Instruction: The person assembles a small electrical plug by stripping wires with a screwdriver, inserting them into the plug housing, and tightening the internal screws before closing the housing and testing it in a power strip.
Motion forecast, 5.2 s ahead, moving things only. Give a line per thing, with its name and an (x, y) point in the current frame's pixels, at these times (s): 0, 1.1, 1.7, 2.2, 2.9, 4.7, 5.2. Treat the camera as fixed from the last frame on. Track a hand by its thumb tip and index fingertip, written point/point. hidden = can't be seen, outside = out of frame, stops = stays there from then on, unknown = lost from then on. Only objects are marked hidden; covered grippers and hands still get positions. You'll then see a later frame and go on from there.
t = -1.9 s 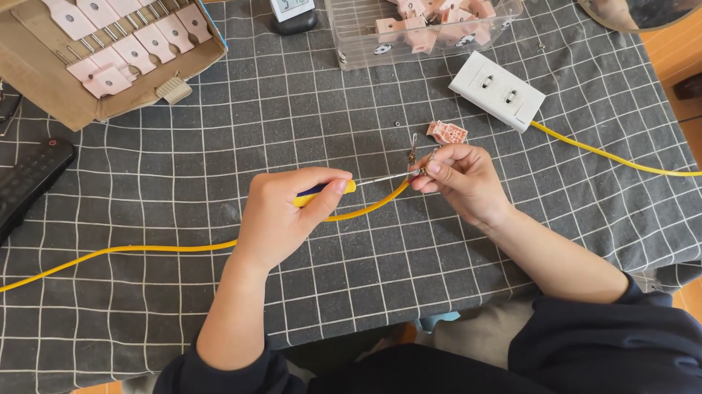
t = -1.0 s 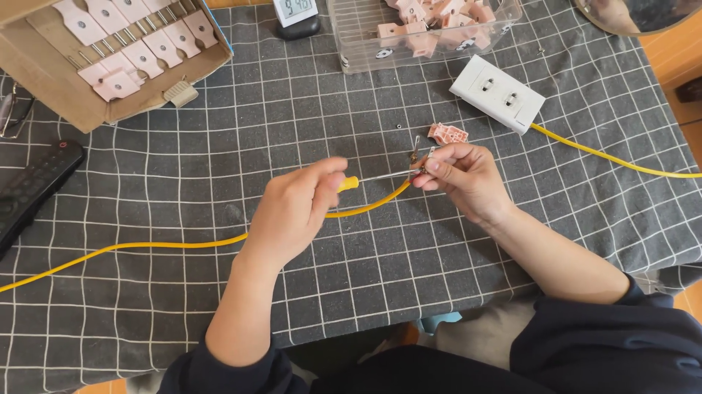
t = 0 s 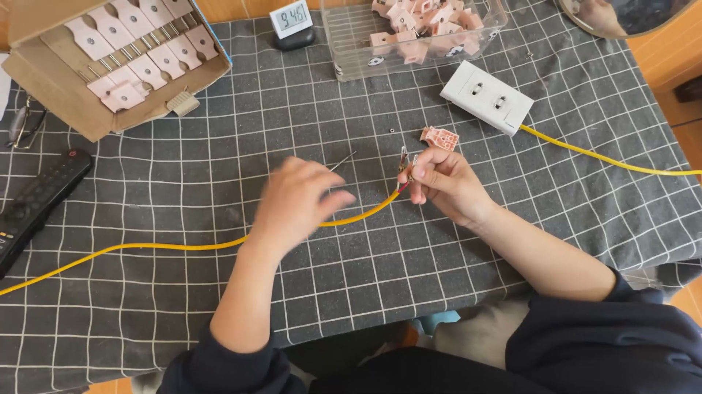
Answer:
yellow cable with metal prongs: (228, 244) (219, 250) (216, 248) (221, 236) (219, 242) (197, 265) (196, 264)
pink plug housing half: hidden (412, 158) (392, 116) (377, 122) (377, 124) (322, 154) (325, 147)
pink plug cover half: (440, 138) (440, 138) (440, 138) (440, 138) (440, 138) (415, 125) (405, 122)
left hand: (347, 195)/(342, 185) (362, 183)/(365, 182) (358, 182)/(376, 158) (346, 177)/(362, 156) (348, 182)/(365, 156) (449, 145)/(446, 155) (393, 125)/(413, 113)
right hand: (413, 170)/(411, 172) (406, 172)/(405, 142) (381, 122)/(372, 113) (369, 138)/(355, 102) (364, 127)/(358, 113) (318, 150)/(310, 155) (327, 155)/(319, 147)

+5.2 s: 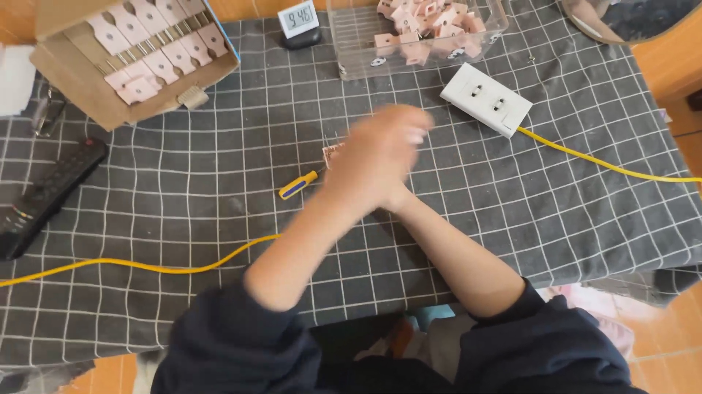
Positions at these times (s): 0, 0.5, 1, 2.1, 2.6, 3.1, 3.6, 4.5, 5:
yellow cable with metal prongs: (197, 269) (199, 261) (208, 256) (215, 243) (197, 211) (196, 229) (229, 234) (227, 236) (222, 233)
pink plug housing half: (332, 154) (347, 157) (363, 149) (369, 144) (333, 243) (325, 241) (381, 151) (378, 138) (371, 140)
pink plug cover half: (416, 136) (343, 143) (354, 135) (364, 138) (333, 231) (328, 229) (382, 144) (375, 133) (368, 136)
left hand: (403, 136)/(424, 125) (329, 141)/(337, 129) (365, 162)/(356, 138) (363, 170)/(368, 136) (394, 167)/(399, 129) (389, 190)/(386, 186) (348, 190)/(345, 186) (347, 180)/(346, 178) (365, 147)/(365, 142)
right hand: (334, 163)/(326, 153) (339, 151)/(330, 155) (356, 149)/(345, 145) (356, 146)/(350, 147) (329, 234)/(318, 220) (322, 231)/(311, 217) (366, 160)/(363, 146) (365, 144)/(362, 143) (359, 155)/(360, 127)

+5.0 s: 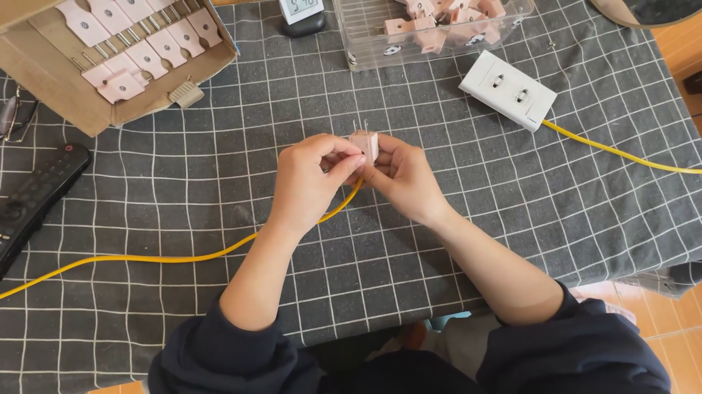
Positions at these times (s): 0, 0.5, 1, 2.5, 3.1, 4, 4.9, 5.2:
yellow and blue screwdriver: (312, 179) (312, 179) (312, 179) (312, 179) (306, 153) (323, 169) (327, 158) (325, 156)
yellow cable with metal prongs: (206, 257) (194, 257) (188, 262) (193, 261) (194, 258) (209, 245) (210, 234) (210, 235)
pink plug housing half: (365, 148) (344, 142) (330, 128) (367, 138) (373, 130) (389, 119) stops
pink plug cover half: (363, 147) (343, 140) (328, 128) (366, 137) (372, 128) (388, 118) stops
small dark screw: hidden hidden hidden (367, 144) (373, 135) (386, 126) stops
left hand: (359, 156)/(359, 151) (350, 141)/(338, 125) (333, 127)/(326, 113) (298, 177)/(299, 149) (294, 159)/(307, 145) (326, 160)/(320, 166) (326, 156)/(317, 140) (328, 158)/(326, 146)
right hand: (353, 165)/(353, 133) (346, 172)/(366, 110) (338, 194)/(342, 192) (359, 158)/(364, 145) (367, 146)/(370, 139) (380, 137)/(384, 126) (377, 138)/(393, 125) (378, 138)/(393, 125)

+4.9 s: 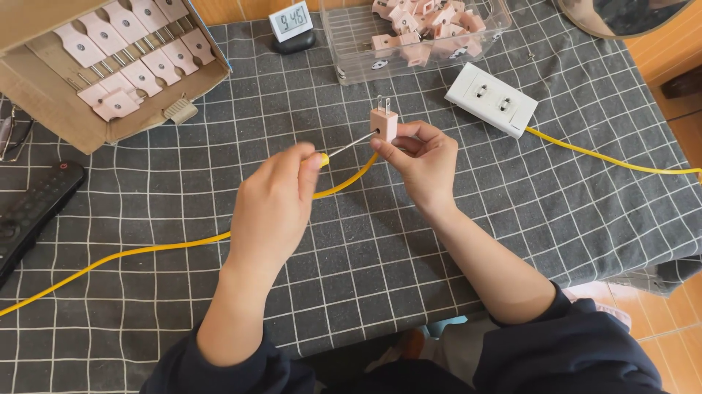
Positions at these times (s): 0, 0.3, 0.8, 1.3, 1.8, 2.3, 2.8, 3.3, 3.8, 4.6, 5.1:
left hand: (322, 159)/(313, 145) (324, 161)/(322, 150) (312, 154)/(313, 148) (318, 162)/(328, 156) (319, 163)/(332, 164) (317, 161)/(325, 160) (320, 154)/(313, 141) (324, 156)/(318, 146) (315, 153)/(319, 149) (317, 160)/(326, 157) (318, 160)/(321, 155)

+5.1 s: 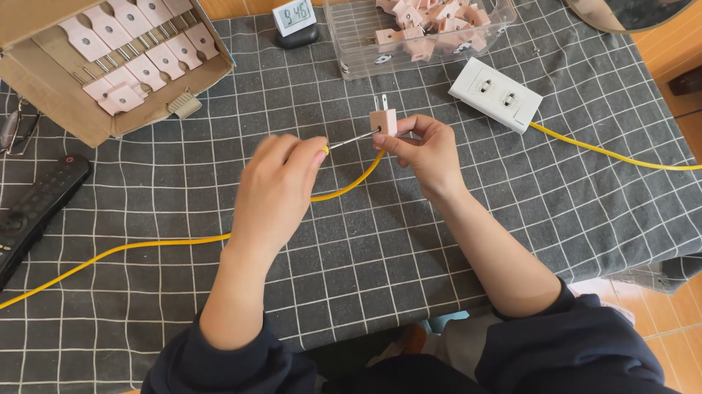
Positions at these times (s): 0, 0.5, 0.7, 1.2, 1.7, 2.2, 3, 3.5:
yellow and blue screwdriver: (326, 149) (305, 155) (285, 178) stops
yellow cable with metal prongs: (213, 239) (211, 242) (216, 245) (198, 221) (201, 249) (202, 249) (193, 245) (202, 244)
pink plug housing half: (385, 124) (384, 126) (385, 131) (382, 148) (371, 164) (369, 162) (352, 158) (362, 163)
pink plug cover half: (381, 124) (381, 126) (382, 131) (380, 146) (374, 163) (374, 160) (354, 158) (364, 163)
white power strip: (496, 95) (496, 95) (496, 95) (496, 95) (496, 95) (495, 95) (382, 170) (382, 173)
left hand: (321, 152)/(325, 148) (303, 174)/(305, 151) (390, 216)/(402, 192) (376, 182)/(360, 132) (376, 176)/(371, 152) (374, 173)/(370, 150) (360, 167)/(356, 150) (367, 175)/(362, 161)
right hand: (375, 138)/(390, 134) (378, 127)/(384, 128) (394, 117)/(381, 118) (389, 130)/(376, 135) (446, 99)/(440, 94) (481, 102)/(496, 105) (376, 196)/(374, 186) (381, 211)/(379, 197)

